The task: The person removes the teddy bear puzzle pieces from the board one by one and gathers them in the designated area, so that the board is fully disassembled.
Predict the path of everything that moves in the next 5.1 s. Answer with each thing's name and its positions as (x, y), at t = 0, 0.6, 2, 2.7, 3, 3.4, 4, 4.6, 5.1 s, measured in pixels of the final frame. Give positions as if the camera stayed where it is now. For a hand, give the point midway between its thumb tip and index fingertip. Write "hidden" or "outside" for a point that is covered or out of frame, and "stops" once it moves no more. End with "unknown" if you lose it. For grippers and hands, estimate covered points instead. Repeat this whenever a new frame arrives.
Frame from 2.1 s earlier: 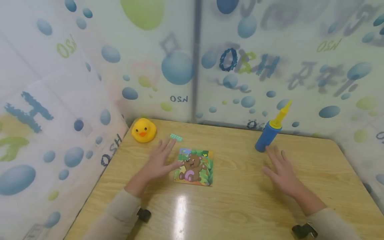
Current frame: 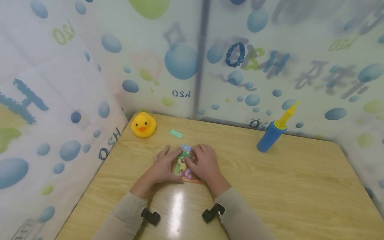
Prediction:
blue and green corner puzzle piece: (186, 151) (186, 151) (186, 151) (186, 150) (186, 150) (187, 151) (194, 152) (220, 154) (224, 156)
right hand: (185, 155) (185, 153) (183, 154) (182, 153) (181, 153) (184, 153) (195, 154) (221, 157) (226, 156)

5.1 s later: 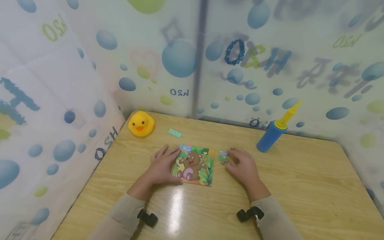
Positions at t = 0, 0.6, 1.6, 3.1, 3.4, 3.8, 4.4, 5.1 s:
puzzle piece with bear's forehead and leaves: (196, 151) (196, 151) (196, 151) (196, 152) (195, 153) (199, 154) (223, 156) (241, 158)
right hand: (225, 156) (214, 156) (192, 157) (192, 155) (193, 155) (197, 157) (224, 158) (241, 159)

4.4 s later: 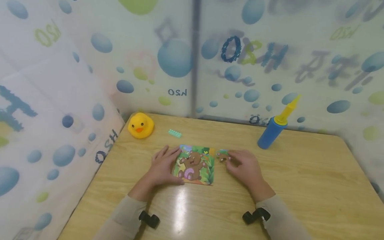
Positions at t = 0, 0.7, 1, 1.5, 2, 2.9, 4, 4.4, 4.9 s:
puzzle piece with bear's forehead and leaves: (223, 155) (241, 156) (242, 156) stops
right hand: (225, 157) (242, 157) (243, 157) (240, 155) (214, 154) (204, 157) (202, 153) (201, 154) (207, 154)

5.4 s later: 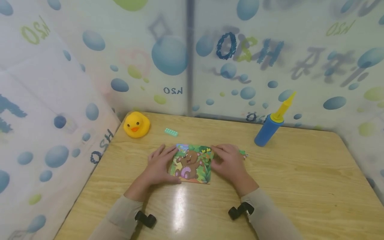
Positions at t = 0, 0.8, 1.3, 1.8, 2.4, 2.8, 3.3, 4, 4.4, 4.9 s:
green corner puzzle piece with yellow butterfly: (208, 153) (241, 156) (262, 157) stops
right hand: (209, 153) (243, 159) (263, 160) (264, 160) (263, 158) (246, 158) (207, 161) (180, 162) stops

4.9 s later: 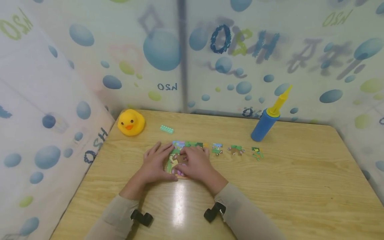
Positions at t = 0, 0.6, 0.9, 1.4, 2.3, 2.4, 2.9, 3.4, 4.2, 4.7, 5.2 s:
puzzle piece with bear's paw and yellow patch: (176, 158) (176, 157) (176, 158) (178, 157) (199, 164) (206, 164) (217, 166) (216, 166) (220, 166) stops
right hand: (173, 160) (173, 161) (172, 161) (176, 155) (197, 163) (203, 163) (215, 166) (216, 166) (209, 163) (190, 158) (180, 157)

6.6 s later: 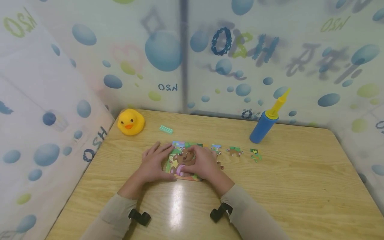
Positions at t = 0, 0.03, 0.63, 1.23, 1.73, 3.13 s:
brown puzzle piece with bear's torso: (188, 158) (188, 158) (189, 158) (186, 162) (191, 161) (236, 169)
right hand: (179, 159) (180, 159) (180, 159) (179, 161) (188, 165) (234, 169)

